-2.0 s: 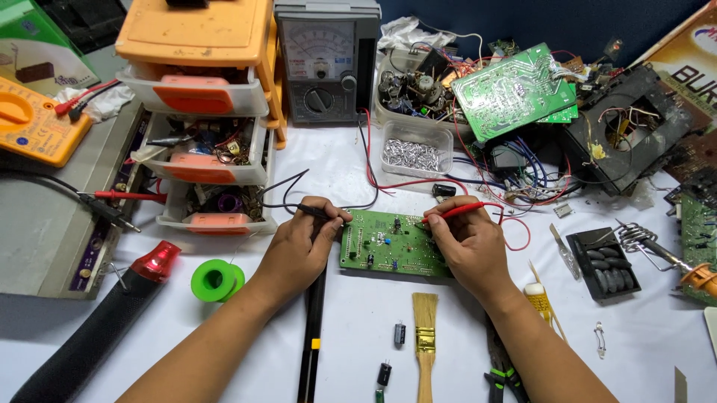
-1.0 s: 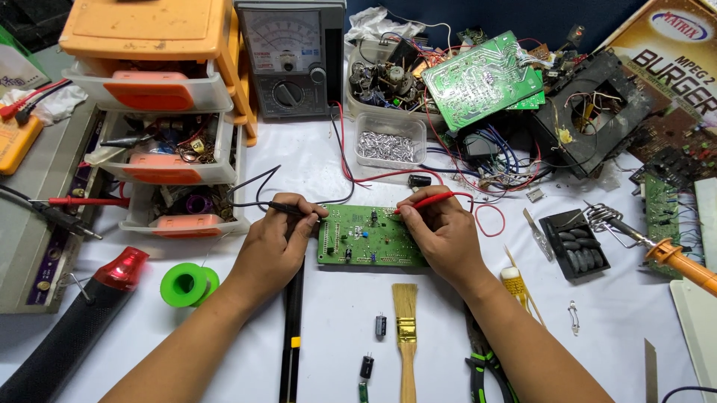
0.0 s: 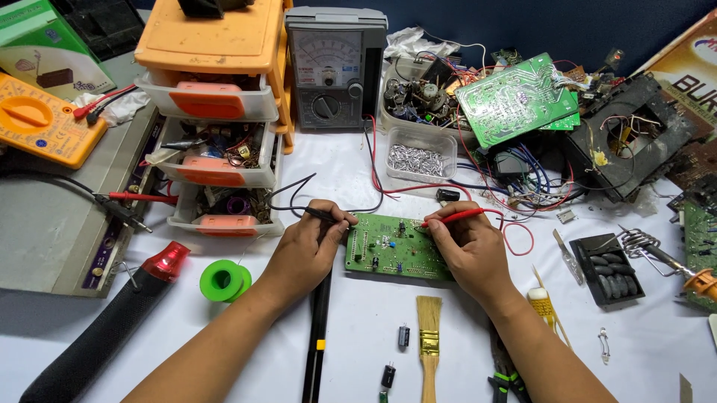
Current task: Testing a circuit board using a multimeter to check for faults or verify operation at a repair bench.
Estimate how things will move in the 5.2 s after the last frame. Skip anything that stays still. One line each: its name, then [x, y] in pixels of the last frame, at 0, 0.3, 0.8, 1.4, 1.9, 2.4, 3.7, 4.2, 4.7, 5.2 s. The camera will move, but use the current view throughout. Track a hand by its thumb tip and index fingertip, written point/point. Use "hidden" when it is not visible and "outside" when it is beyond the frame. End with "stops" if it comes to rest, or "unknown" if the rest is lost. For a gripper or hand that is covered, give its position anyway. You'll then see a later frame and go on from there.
red multimeter probe: [455, 217] [455, 217] [453, 217] [452, 218] [452, 217] [452, 217] [453, 217] [466, 217] stops
right hand: [438, 219]/[442, 213] [436, 219]/[440, 214] [431, 220]/[434, 216] [430, 219]/[433, 214] [431, 219]/[436, 216] [431, 219]/[435, 214] [431, 220]/[433, 214] [443, 224]/[446, 218] [453, 223]/[455, 217] [450, 224]/[452, 217]

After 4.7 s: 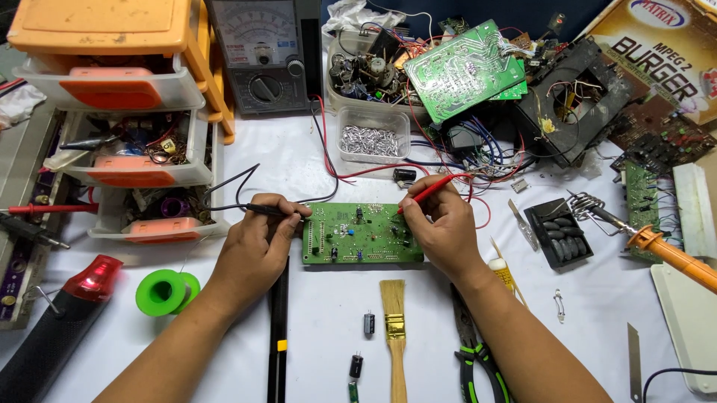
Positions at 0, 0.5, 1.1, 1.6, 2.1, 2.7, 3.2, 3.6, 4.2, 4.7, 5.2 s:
right hand: [410, 203]/[412, 197] [407, 205]/[409, 198] [407, 205]/[409, 197] [408, 205]/[411, 196] [408, 205]/[411, 196] [414, 195]/[417, 190] [411, 197]/[415, 191] [410, 197]/[413, 192] [410, 194]/[413, 190] [396, 202]/[399, 195] [397, 199]/[400, 194]

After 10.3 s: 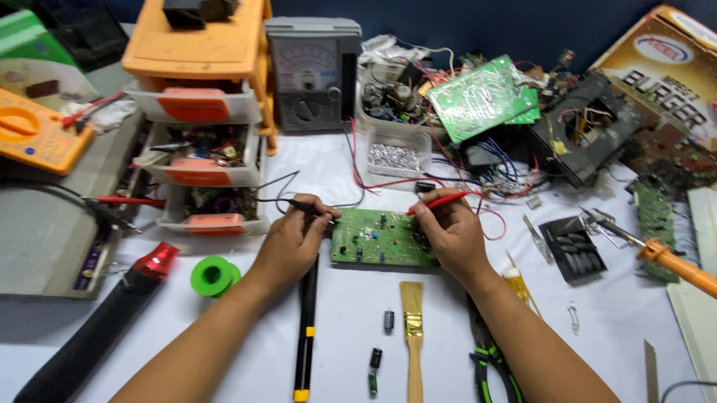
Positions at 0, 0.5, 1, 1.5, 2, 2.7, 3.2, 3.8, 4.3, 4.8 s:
red multimeter probe: [439, 201] [435, 207] [430, 206] [428, 207] [429, 206] [430, 206] [430, 207] [456, 199] [457, 198] [449, 200]
right hand: [420, 207]/[420, 203] [417, 214]/[418, 210] [410, 211]/[412, 208] [409, 212]/[412, 207] [411, 212]/[413, 209] [412, 212]/[414, 208] [411, 213]/[413, 209] [433, 200]/[434, 198] [436, 203]/[440, 201] [433, 205]/[435, 203]

